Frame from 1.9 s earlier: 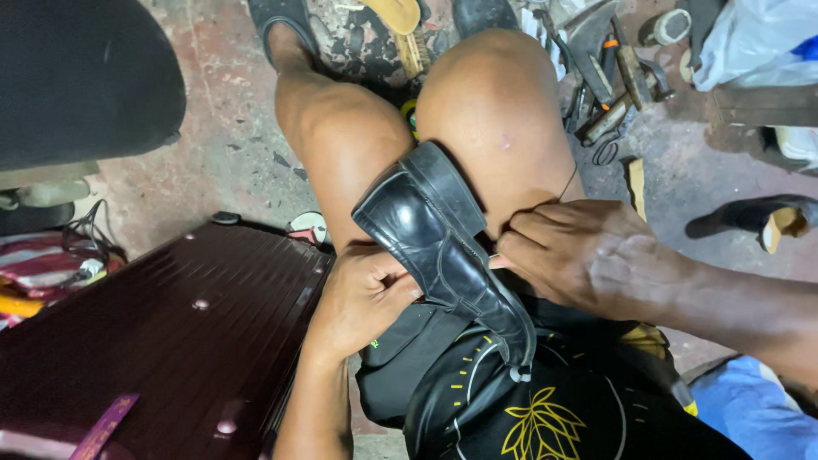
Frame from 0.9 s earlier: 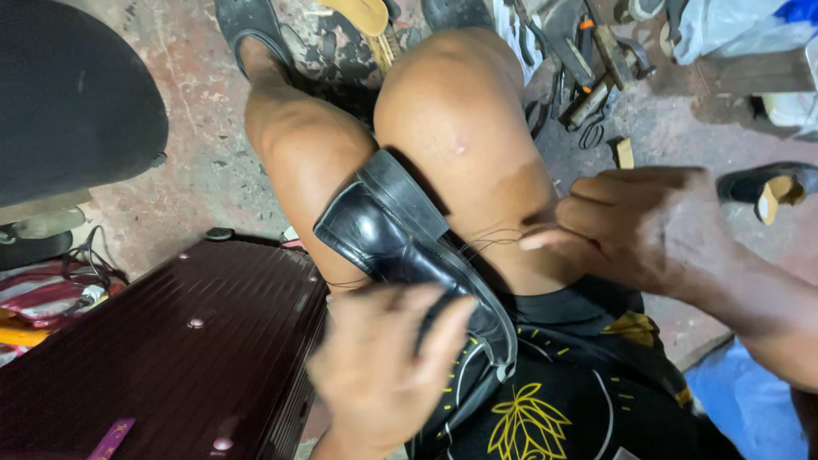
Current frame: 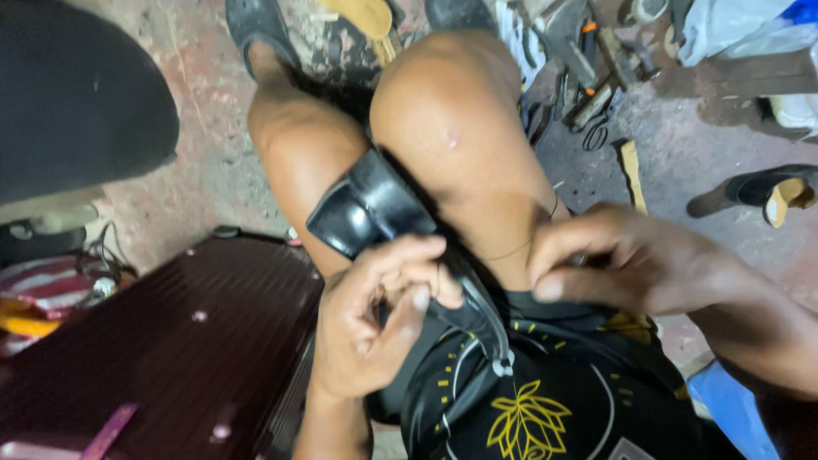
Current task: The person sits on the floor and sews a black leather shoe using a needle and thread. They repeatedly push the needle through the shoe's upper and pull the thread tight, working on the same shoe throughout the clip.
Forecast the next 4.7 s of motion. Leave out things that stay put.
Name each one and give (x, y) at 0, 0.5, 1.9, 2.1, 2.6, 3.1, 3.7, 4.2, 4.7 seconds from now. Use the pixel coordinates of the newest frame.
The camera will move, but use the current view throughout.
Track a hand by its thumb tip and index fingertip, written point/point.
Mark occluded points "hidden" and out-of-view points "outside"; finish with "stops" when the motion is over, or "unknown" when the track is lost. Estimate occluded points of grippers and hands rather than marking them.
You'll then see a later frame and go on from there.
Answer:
black leather shoe: (406, 236) (402, 240) (408, 254) (409, 252) (403, 251) (404, 252) (407, 259) stops
stitching awl with wooden handle: (578, 259) (558, 256) (530, 237) (496, 268) (486, 262) (503, 269) (504, 258) (538, 220) (494, 225)
black sewing thread: (492, 257) (494, 269) (480, 235) (514, 199) (529, 203) (511, 211) (530, 198) (466, 251) (452, 259)
left hand: (419, 288)/(428, 246) (438, 279)/(439, 231) (321, 276)/(320, 263) (378, 294)/(380, 289) (249, 283)/(236, 318) (389, 292)/(367, 286) (383, 291)/(354, 308) (387, 295)/(392, 274) (403, 302)/(402, 280)
right hand: (544, 300)/(541, 296) (517, 282)/(519, 291) (523, 250)/(490, 205) (470, 308)/(454, 239) (443, 302)/(443, 241) (475, 309)/(473, 202) (486, 285)/(486, 239) (547, 196)/(534, 220) (462, 236)/(488, 249)

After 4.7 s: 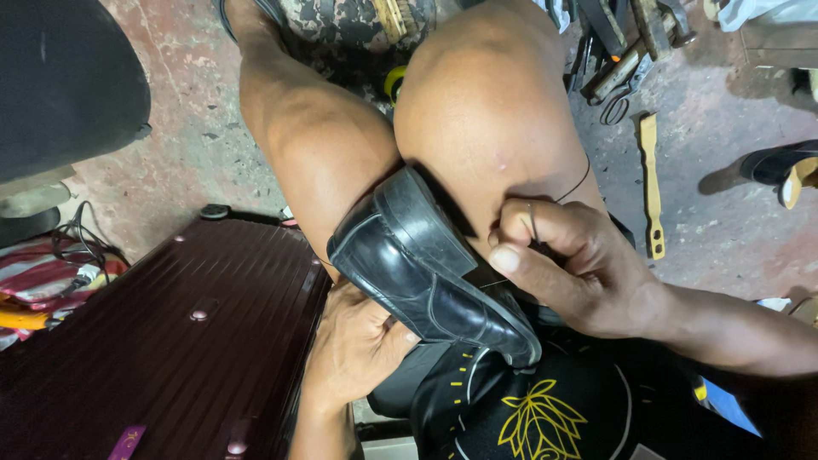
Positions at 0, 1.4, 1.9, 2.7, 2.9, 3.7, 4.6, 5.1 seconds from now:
black leather shoe: (428, 271) (415, 310) (433, 296) (429, 280) (435, 287) (446, 284) (489, 265) (469, 274)
stitching awl with wooden handle: (542, 247) (461, 346) (498, 290) (488, 289) (535, 284) (543, 257) (583, 245) (571, 258)
black sewing thread: (492, 284) (582, 202) (582, 202) (582, 202) (579, 201) (369, 317) (358, 308) (382, 331)
left hand: (430, 321)/(426, 292) (391, 353)/(392, 282) (439, 326)/(432, 302) (458, 318)/(447, 294) (384, 307)/(383, 298) (347, 298)/(348, 294) (238, 296)/(215, 292) (345, 334)/(352, 320)
right hand: (505, 259)/(534, 273) (506, 354)/(458, 346) (523, 289)/(488, 285) (475, 291)/(481, 289) (495, 290)/(481, 283) (504, 274)/(493, 269) (542, 258)/(527, 253) (533, 271)/(515, 267)

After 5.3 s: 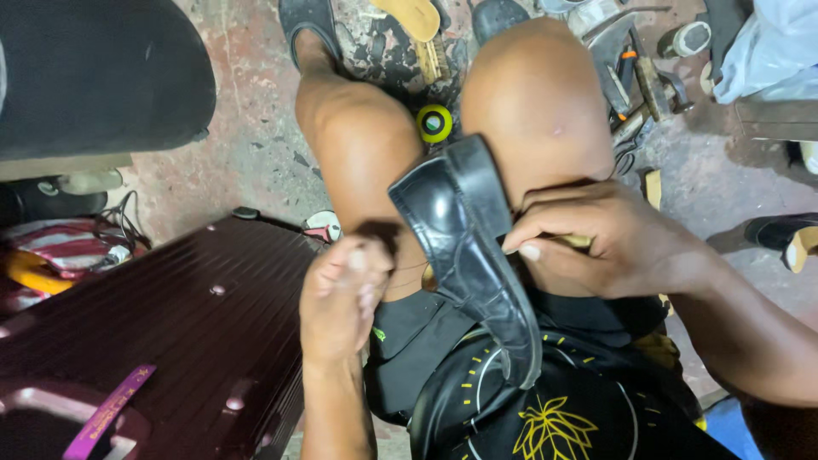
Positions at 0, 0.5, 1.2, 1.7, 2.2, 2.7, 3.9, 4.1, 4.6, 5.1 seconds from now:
stitching awl with wooden handle: (565, 240) (554, 244) (521, 253) (506, 258) (510, 248) (515, 238) (541, 267) (586, 280) (580, 266) (575, 251)
black sewing thread: (409, 266) (400, 264) (589, 182) (586, 184) (579, 188) (585, 180) (612, 184) (532, 268) (518, 239) (539, 222)
left hand: (366, 251)/(387, 261) (372, 309)/(367, 302) (420, 269)/(430, 265) (437, 275)/(441, 265) (427, 277)/(436, 272) (430, 273)/(428, 266) (475, 263)/(471, 239) (472, 265)/(482, 220) (530, 312)/(508, 189) (533, 298)/(502, 172)
right hand: (529, 250)/(513, 246) (520, 258)/(505, 249) (510, 261)/(495, 247) (511, 271)/(492, 256) (513, 275)/(499, 247) (509, 267)/(551, 244) (527, 318)/(507, 243) (551, 302)/(545, 289) (575, 207)/(576, 185) (636, 230)/(635, 196)

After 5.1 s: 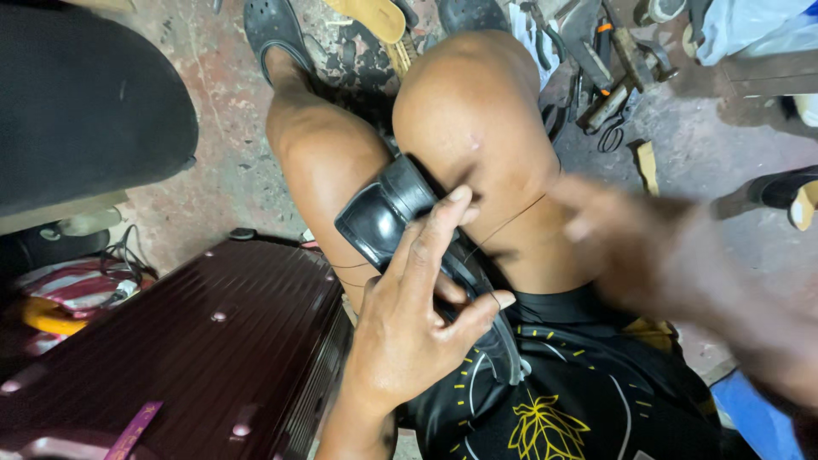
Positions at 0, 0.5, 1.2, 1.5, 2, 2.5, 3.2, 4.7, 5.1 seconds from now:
black leather shoe: (428, 256) (423, 265) (426, 262) (425, 263) (424, 264) (422, 262) (426, 268) (431, 260) (397, 277)
stitching awl with wooden handle: (545, 251) (536, 237) (499, 259) (510, 268) (494, 254) (503, 246) (578, 198) (507, 204) (655, 136)
black sewing thread: (509, 224) (483, 241) (364, 278) (534, 200) (376, 280) (539, 189) (502, 236) (548, 152) (537, 190)
left hand: (503, 305)/(454, 187) (359, 274)/(361, 262) (293, 265)/(282, 291) (393, 279)/(384, 266) (350, 281)/(334, 304) (376, 281)/(373, 260) (388, 292)/(387, 277) (431, 268)/(421, 248) (339, 295)/(350, 233)
right hand: (613, 216)/(609, 182) (528, 260)/(501, 208) (455, 300)/(459, 225) (481, 317)/(478, 201) (477, 325)/(459, 211) (479, 309)/(470, 224) (549, 224)/(548, 229) (489, 219)/(488, 226) (616, 170)/(594, 145)

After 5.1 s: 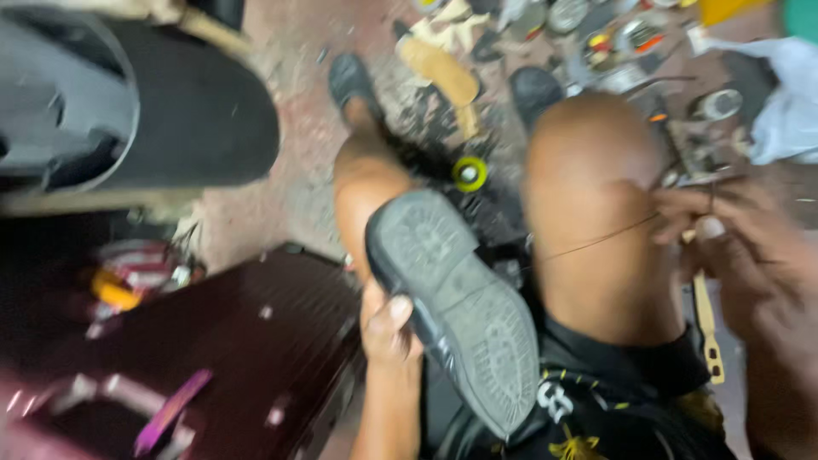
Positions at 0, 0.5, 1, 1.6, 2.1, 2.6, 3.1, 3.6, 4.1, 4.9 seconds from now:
black leather shoe: (454, 300) (453, 324) (457, 326) (470, 308) (468, 302) (486, 302) (484, 300) (478, 302) (475, 306) (482, 302)
stitching awl with wooden handle: (711, 211) (481, 335) (479, 332) (524, 302) (518, 300) (569, 282) (562, 279) (526, 292) (516, 296) (523, 290)
black sewing thread: (601, 239) (596, 243) (596, 243) (596, 243) (596, 243) (417, 306) (567, 229) (599, 217) (584, 234) (576, 233)
left hand: (402, 305)/(417, 255) (410, 327)/(429, 271) (429, 335)/(442, 308) (484, 345)/(480, 307) (492, 333)/(485, 312) (330, 293)/(329, 294) (418, 320)/(418, 308) (424, 299)/(438, 290) (444, 311)/(448, 317) (451, 315)/(460, 310)
right hand: (673, 234)/(653, 212) (520, 358)/(487, 333) (518, 353)/(481, 328) (536, 304)/(517, 293) (500, 304)/(508, 302) (540, 297)/(536, 291) (529, 295)/(523, 289) (528, 296)/(518, 292) (530, 312)/(518, 297) (521, 312)/(539, 299)

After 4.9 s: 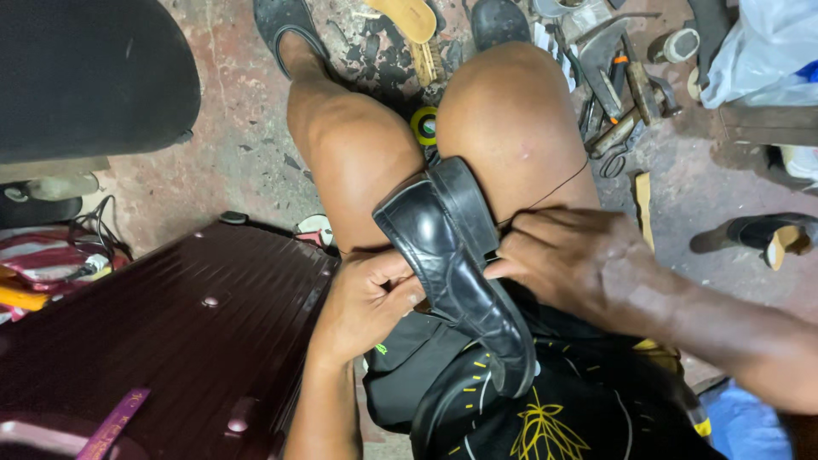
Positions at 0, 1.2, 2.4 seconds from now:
stitching awl with wooden handle: (501, 253) (582, 243) (626, 299)
black sewing thread: (560, 187) (529, 251) (567, 277)
left hand: (422, 283)/(431, 277) (484, 287)/(437, 264) (498, 317)/(501, 248)
right hand: (500, 277)/(518, 262) (558, 271)/(616, 248) (594, 325)/(598, 329)

